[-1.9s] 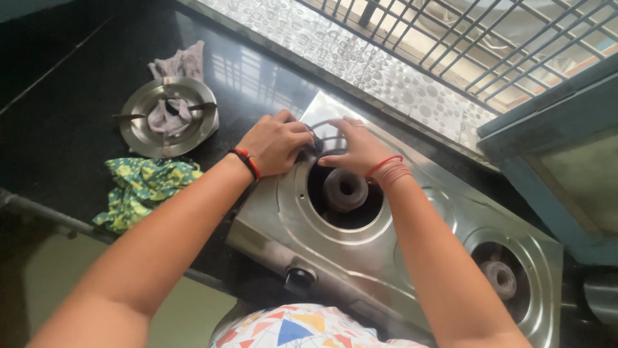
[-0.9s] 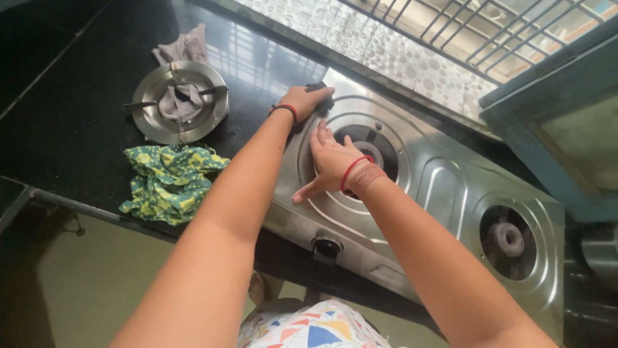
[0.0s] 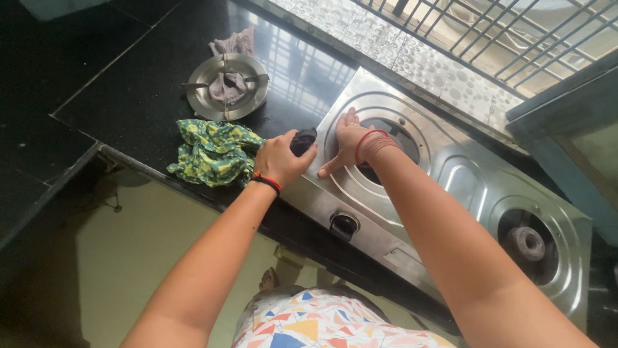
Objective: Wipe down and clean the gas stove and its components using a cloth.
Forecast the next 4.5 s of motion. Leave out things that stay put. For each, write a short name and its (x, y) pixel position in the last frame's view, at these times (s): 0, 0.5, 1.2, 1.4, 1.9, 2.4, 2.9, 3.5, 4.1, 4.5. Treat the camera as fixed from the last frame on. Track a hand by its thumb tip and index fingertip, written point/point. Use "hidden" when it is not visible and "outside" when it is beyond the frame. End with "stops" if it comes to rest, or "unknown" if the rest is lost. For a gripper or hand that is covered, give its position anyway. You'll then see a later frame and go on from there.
black cleaning cloth: (302, 142) (324, 120) (352, 194) (353, 200) (328, 153) (341, 132) (336, 124) (374, 107) (324, 129) (336, 183)
left hand: (319, 145)/(305, 140) (349, 133)/(317, 122) (356, 204)/(346, 193) (361, 211)/(359, 199) (325, 162)/(327, 150) (348, 139)/(351, 131) (346, 132)/(333, 120) (368, 112)/(380, 106) (315, 146)/(316, 139) (330, 198)/(339, 181)
right hand: (323, 181)/(347, 112) (332, 182)/(357, 121) (355, 233)/(363, 187) (364, 241)/(371, 189) (359, 213)/(363, 183) (328, 206)/(341, 198) (326, 204)/(342, 194) (339, 224)/(336, 174) (332, 222)/(330, 169) (360, 203)/(363, 184)

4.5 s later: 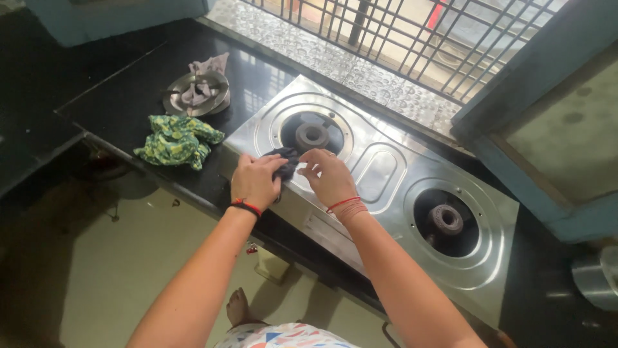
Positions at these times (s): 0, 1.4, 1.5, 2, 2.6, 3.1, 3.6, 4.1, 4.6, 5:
black cleaning cloth: (282, 162) (221, 148) (230, 143) (254, 166) (249, 186) (223, 175) (255, 188) (290, 205) (267, 158) (289, 188)
left hand: (277, 175)/(285, 161) (220, 154)/(222, 137) (230, 144)/(220, 119) (251, 183)/(268, 162) (257, 210)/(267, 185) (227, 178)/(218, 157) (268, 207)/(237, 177) (293, 229)/(280, 200) (285, 179)/(266, 162) (298, 221)/(288, 187)
right hand: (299, 176)/(302, 161) (278, 198)/(277, 179) (279, 197)/(278, 179) (278, 196)/(281, 176) (285, 195)/(280, 168) (286, 193)/(281, 166) (285, 194)/(284, 169) (281, 187)/(282, 163) (321, 172)/(322, 168) (326, 196)/(325, 192)

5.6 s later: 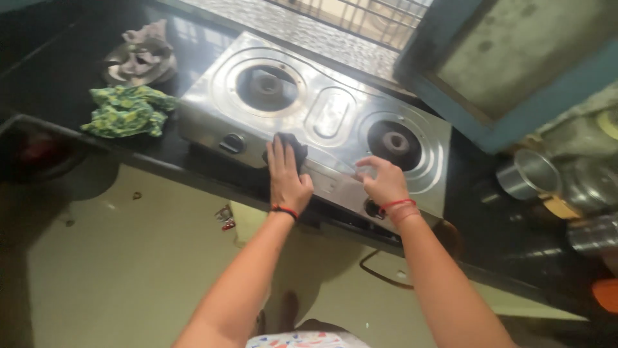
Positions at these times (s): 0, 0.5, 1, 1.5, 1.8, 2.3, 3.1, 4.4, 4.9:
black cleaning cloth: (288, 152) (343, 194) (374, 217) (451, 222) (437, 232) (368, 184) (266, 143) (320, 152) (396, 157)
left hand: (301, 173)/(288, 143) (348, 211)/(369, 185) (390, 227)/(364, 211) (434, 220)/(427, 209) (427, 214)/(418, 220) (342, 187)/(336, 193) (236, 130)/(233, 137) (301, 154)/(297, 158) (414, 167)/(397, 133)
right hand: (360, 173)/(358, 163) (389, 196)/(380, 185) (435, 224)/(422, 214) (466, 244)/(461, 216) (443, 224)/(439, 199) (362, 167)/(365, 156) (254, 126)/(252, 124) (311, 145)/(306, 139) (451, 137)/(389, 138)

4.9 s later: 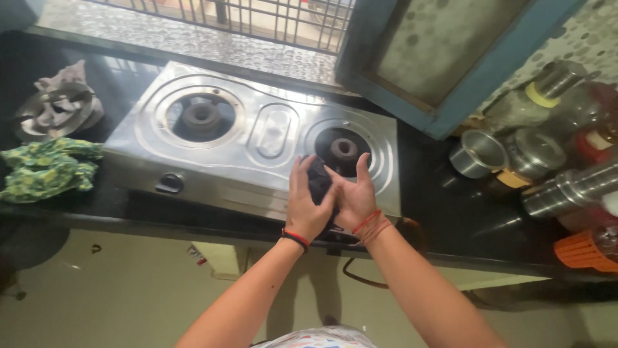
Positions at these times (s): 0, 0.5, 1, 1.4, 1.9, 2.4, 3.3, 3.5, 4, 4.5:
black cleaning cloth: (318, 180) (362, 177) (401, 164) (373, 126) (308, 118) (358, 179) (430, 217) (412, 216) (413, 250) (336, 234)
left hand: (338, 187)/(314, 156) (374, 186)/(363, 162) (406, 165)/(408, 153) (383, 128)/(387, 117) (313, 131)/(320, 111) (354, 176)/(355, 158) (430, 232)/(439, 219) (414, 229)/(420, 215) (410, 245)/(414, 233) (338, 235)/(323, 234)
right hand: (366, 150)/(310, 160) (376, 204)/(388, 155) (387, 185)/(413, 135) (378, 151)/(409, 115) (362, 148)/(378, 118) (398, 170)/(390, 159) (421, 221)/(411, 214) (422, 235)/(409, 216) (415, 238)/(404, 229) (408, 248)/(395, 214)

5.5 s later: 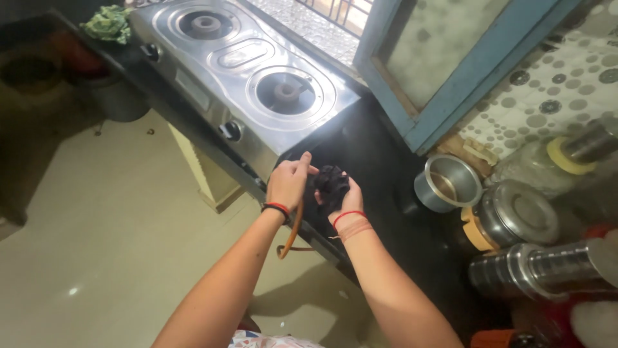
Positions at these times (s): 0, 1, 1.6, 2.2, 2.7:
black cleaning cloth: (330, 187) (341, 161) (373, 130) (328, 83) (290, 42)
left hand: (307, 155)/(312, 172) (323, 110)/(321, 116) (342, 82)/(343, 84) (289, 52)/(283, 45) (280, 17)/(282, 9)
right hand: (345, 172)/(333, 170) (350, 149)/(349, 151) (382, 119)/(379, 118) (349, 108)/(348, 116) (297, 40)/(293, 40)

